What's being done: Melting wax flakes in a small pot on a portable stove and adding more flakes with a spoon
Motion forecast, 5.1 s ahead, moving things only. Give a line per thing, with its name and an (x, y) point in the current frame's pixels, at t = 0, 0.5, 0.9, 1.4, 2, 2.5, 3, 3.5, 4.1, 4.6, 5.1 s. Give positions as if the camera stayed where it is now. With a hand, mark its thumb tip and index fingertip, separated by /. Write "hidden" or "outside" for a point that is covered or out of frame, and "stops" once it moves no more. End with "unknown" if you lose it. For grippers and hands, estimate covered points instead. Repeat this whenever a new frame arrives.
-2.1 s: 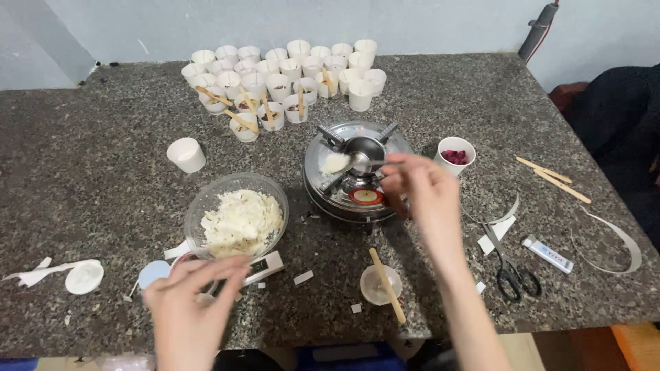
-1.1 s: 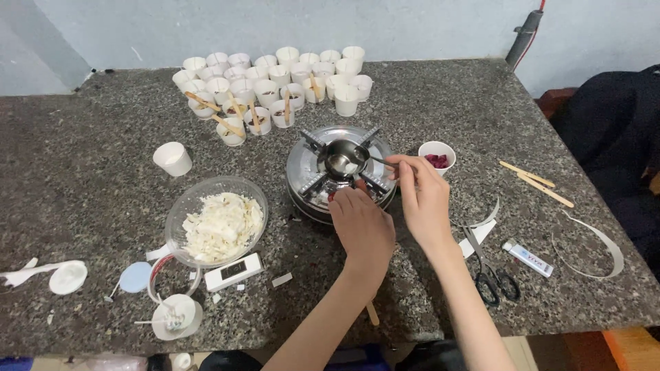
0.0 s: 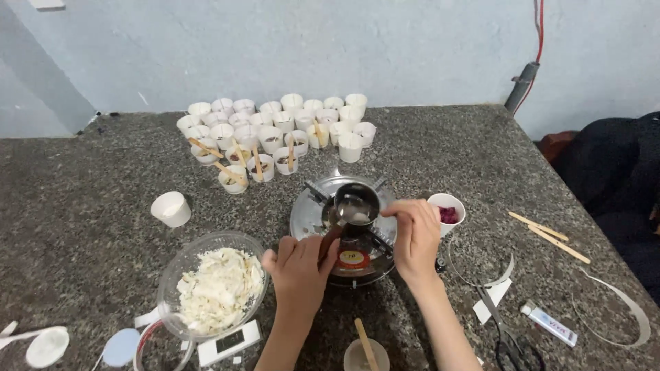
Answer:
small metal pot with wooden handle: (355, 206) (343, 208) stops
metal spoon: (375, 214) (368, 222) (363, 212) (356, 222) (369, 214) (370, 212) (366, 216) (366, 215) (371, 220) (362, 226) (361, 225)
right hand: (405, 210)/(384, 213) (402, 216)/(383, 224) (399, 218)/(381, 219) (379, 222)/(365, 224) (397, 204)/(382, 212) (404, 215)/(385, 217) (390, 219)/(377, 221) (399, 202)/(384, 212) (404, 224)/(385, 226) (388, 223)/(376, 228) (388, 220)/(373, 226)

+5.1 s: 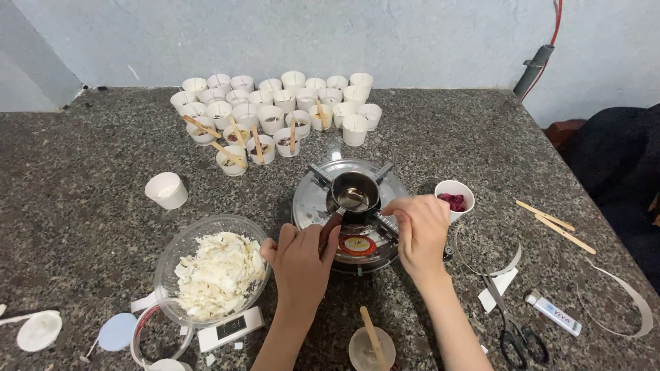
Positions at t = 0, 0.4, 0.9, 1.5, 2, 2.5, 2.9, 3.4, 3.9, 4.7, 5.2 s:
metal spoon: (373, 211) (381, 206) (378, 201) (382, 205) (384, 206) (380, 204) (381, 203) (375, 204) (384, 203) stops
right hand: (404, 206)/(386, 213) (412, 204)/(394, 210) (406, 200)/(389, 202) (414, 199)/(393, 207) (423, 203)/(401, 207) (408, 200)/(392, 208) (409, 200)/(393, 205) (407, 200)/(386, 207) (417, 196)/(396, 204) (412, 201)/(396, 211) (420, 204)/(399, 210)

